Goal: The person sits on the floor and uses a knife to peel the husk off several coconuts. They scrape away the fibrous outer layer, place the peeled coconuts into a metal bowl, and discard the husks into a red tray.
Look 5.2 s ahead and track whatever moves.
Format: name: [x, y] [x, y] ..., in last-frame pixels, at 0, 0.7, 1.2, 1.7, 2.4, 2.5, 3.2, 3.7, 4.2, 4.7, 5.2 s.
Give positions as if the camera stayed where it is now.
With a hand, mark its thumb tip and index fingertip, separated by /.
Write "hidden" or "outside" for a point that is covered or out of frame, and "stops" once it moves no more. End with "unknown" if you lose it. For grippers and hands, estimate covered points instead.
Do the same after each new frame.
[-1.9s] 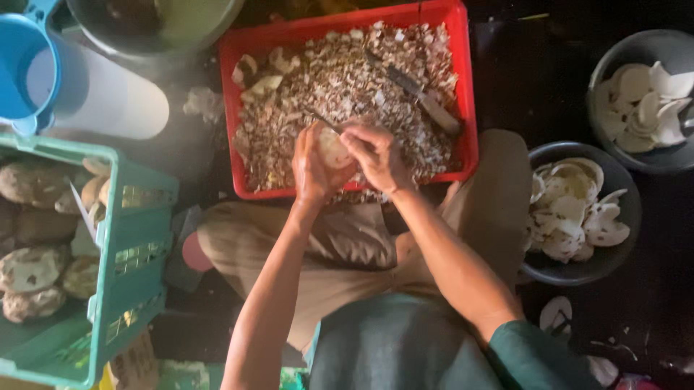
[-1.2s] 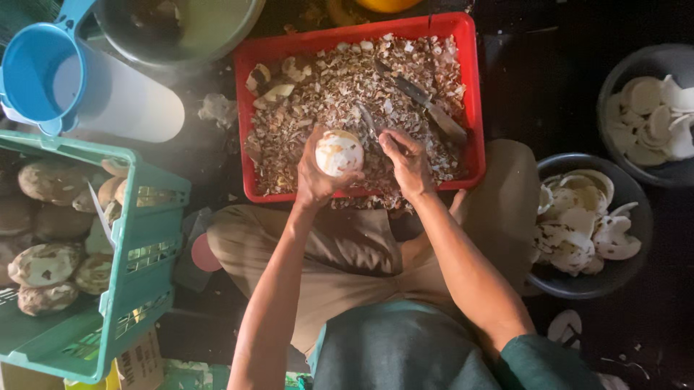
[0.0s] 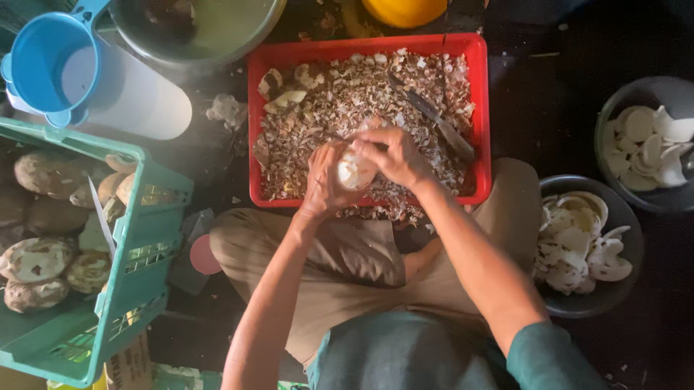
peeled white coconut: [355, 170] [360, 170] [355, 158] [348, 155] [350, 161] [351, 154] [351, 161] [354, 157] [352, 150] [351, 155] [358, 158]
black-handled peeler: [352, 136] [378, 140] [383, 130] [332, 150] [347, 142] [335, 138] [375, 130] [376, 130] [329, 146] [345, 136] [360, 142]
left hand: [369, 185]/[349, 142] [363, 186]/[367, 144] [363, 177]/[349, 131] [368, 162]/[343, 138] [375, 168]/[347, 152] [372, 165]/[344, 148] [378, 178]/[320, 131] [375, 181]/[336, 124] [366, 152]/[350, 132] [372, 160]/[350, 140] [374, 161]/[356, 129]
right hand: [356, 146]/[352, 144] [391, 150]/[387, 146] [395, 144]/[391, 142] [357, 161]/[357, 157] [355, 150]/[351, 147] [360, 146]/[356, 144] [391, 143]/[385, 137] [389, 144]/[387, 137] [356, 153]/[355, 144] [365, 151]/[365, 143] [368, 153]/[363, 145]

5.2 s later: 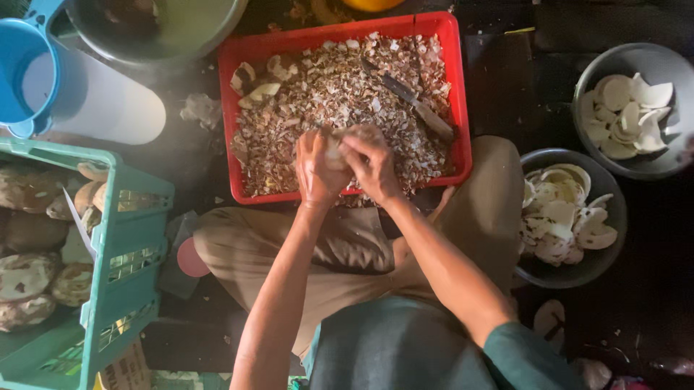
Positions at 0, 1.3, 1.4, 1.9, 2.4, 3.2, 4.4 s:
black-handled peeler: [335, 135] [303, 135] [286, 160] [312, 132] [362, 106] [338, 143] [338, 143]
wooden-handled knife: [414, 101] [414, 101] [414, 101] [414, 101] [414, 101] [407, 95] [357, 138]
left hand: [351, 154]/[330, 123] [352, 159]/[320, 134] [345, 151]/[314, 130] [353, 155]/[323, 138] [355, 172]/[304, 122] [352, 163]/[319, 128] [346, 160]/[318, 130]
right hand: [344, 147]/[338, 138] [329, 143]/[329, 137] [326, 158]/[322, 146] [347, 147]/[346, 137] [388, 118]/[384, 111] [422, 111]/[423, 94] [379, 142]/[382, 144]

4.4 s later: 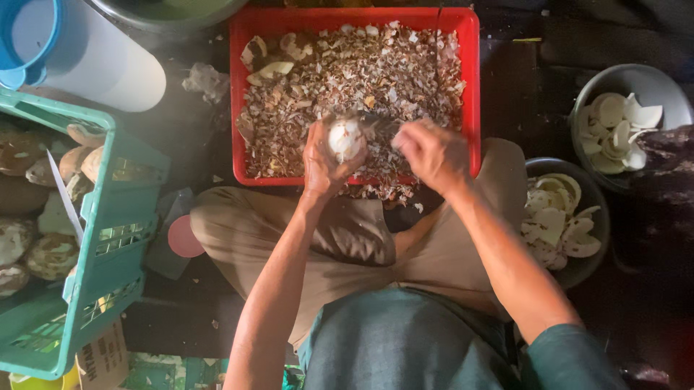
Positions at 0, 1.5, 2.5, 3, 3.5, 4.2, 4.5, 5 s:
wooden-handled knife: [385, 128] [366, 136] [385, 118] [356, 89] [383, 141] [364, 138] [361, 130] [376, 123]
left hand: [364, 150]/[338, 116] [363, 165]/[319, 123] [356, 162]/[332, 94] [372, 155]/[316, 116] [365, 150]/[340, 114] stops
right hand: [401, 136]/[403, 138] [383, 175]/[387, 172] [386, 151]/[386, 151] [363, 124]/[361, 118] [395, 156]/[399, 137] [382, 153]/[387, 143] [382, 146]/[389, 136] [398, 140]/[400, 144]

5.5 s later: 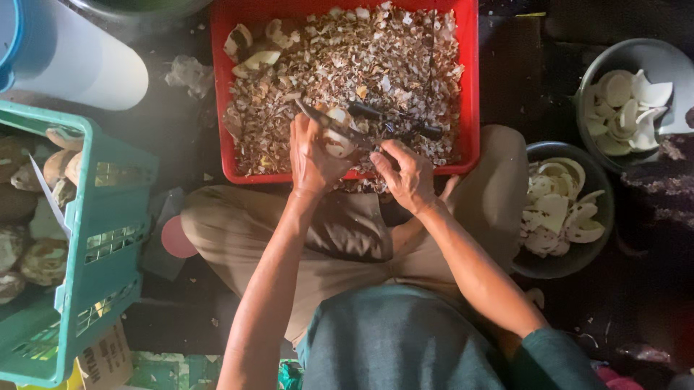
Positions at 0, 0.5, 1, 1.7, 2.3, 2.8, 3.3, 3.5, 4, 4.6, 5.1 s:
wooden-handled knife: [352, 134] [363, 141] [370, 121] [368, 125] [368, 131] [354, 145] [343, 145] [344, 143] [332, 126] [359, 143] [372, 137]
left hand: [362, 147]/[325, 103] [357, 151]/[324, 110] [354, 147]/[323, 109] [356, 154]/[307, 110] [350, 156]/[304, 99] [357, 154]/[322, 101] [361, 154]/[324, 107] [358, 150]/[323, 107] [354, 139]/[328, 114] [355, 141]/[327, 109] [361, 148]/[324, 108]
right hand: [374, 155]/[379, 145] [373, 145]/[378, 151] [380, 135]/[385, 131] [382, 165]/[383, 153] [384, 172]/[386, 163] [380, 163]/[383, 149] [367, 162]/[371, 151] [371, 160]/[374, 150] [361, 150]/[366, 141] [380, 166]/[380, 162] [383, 148]/[384, 151]

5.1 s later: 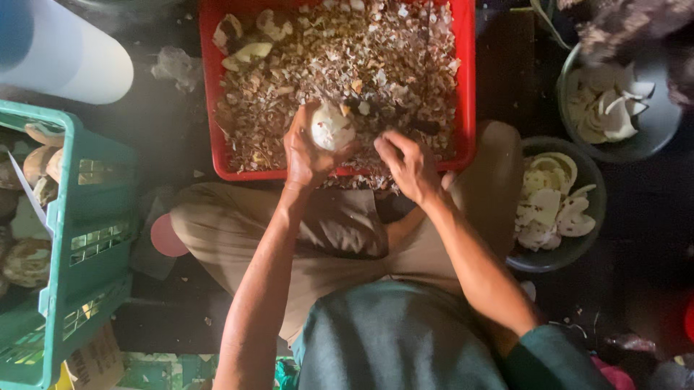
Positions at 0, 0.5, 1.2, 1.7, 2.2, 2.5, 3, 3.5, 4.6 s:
peeled white coconut: [332, 127] [336, 129] [328, 132] [324, 131] [325, 143] [326, 137] [329, 128] [325, 128] [323, 127]
wooden-handled knife: [369, 130] [371, 127] [363, 116] [342, 132] [353, 148] [353, 147] [353, 159] [342, 145] [380, 92]
left hand: [358, 141]/[319, 100] [352, 154]/[315, 99] [350, 156]/[300, 96] [329, 158]/[295, 119] [372, 88]/[357, 22] [351, 103]/[321, 47] [351, 133]/[307, 115] [328, 146]/[291, 115] [312, 150]/[304, 131]
right hand: [381, 142]/[382, 144] [385, 150]/[378, 159] [378, 141]/[382, 153] [359, 168]/[365, 166] [357, 169]/[363, 166] [358, 173]/[361, 174] [361, 169]/[355, 158] [365, 162]/[353, 173] [326, 149]/[341, 95]

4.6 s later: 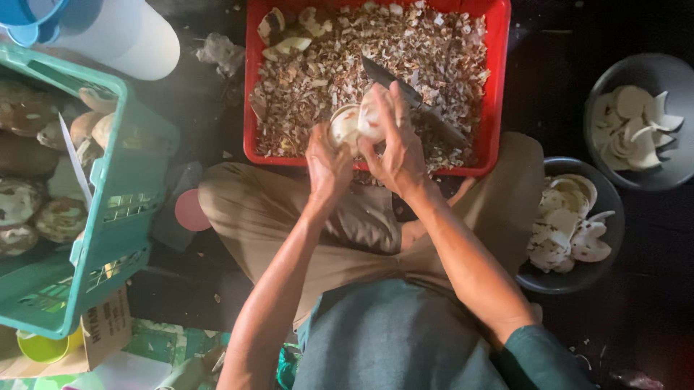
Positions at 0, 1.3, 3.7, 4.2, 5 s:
peeled white coconut: [357, 122] [369, 145] outside outside [681, 125]
left hand: [342, 144]/[337, 126] [322, 164]/[328, 164] [271, 91]/[256, 86] [264, 94]/[255, 92] [268, 97]/[261, 99]
right hand: [358, 143]/[379, 93] [413, 114]/[409, 112] outside outside [668, 141]/[650, 137]

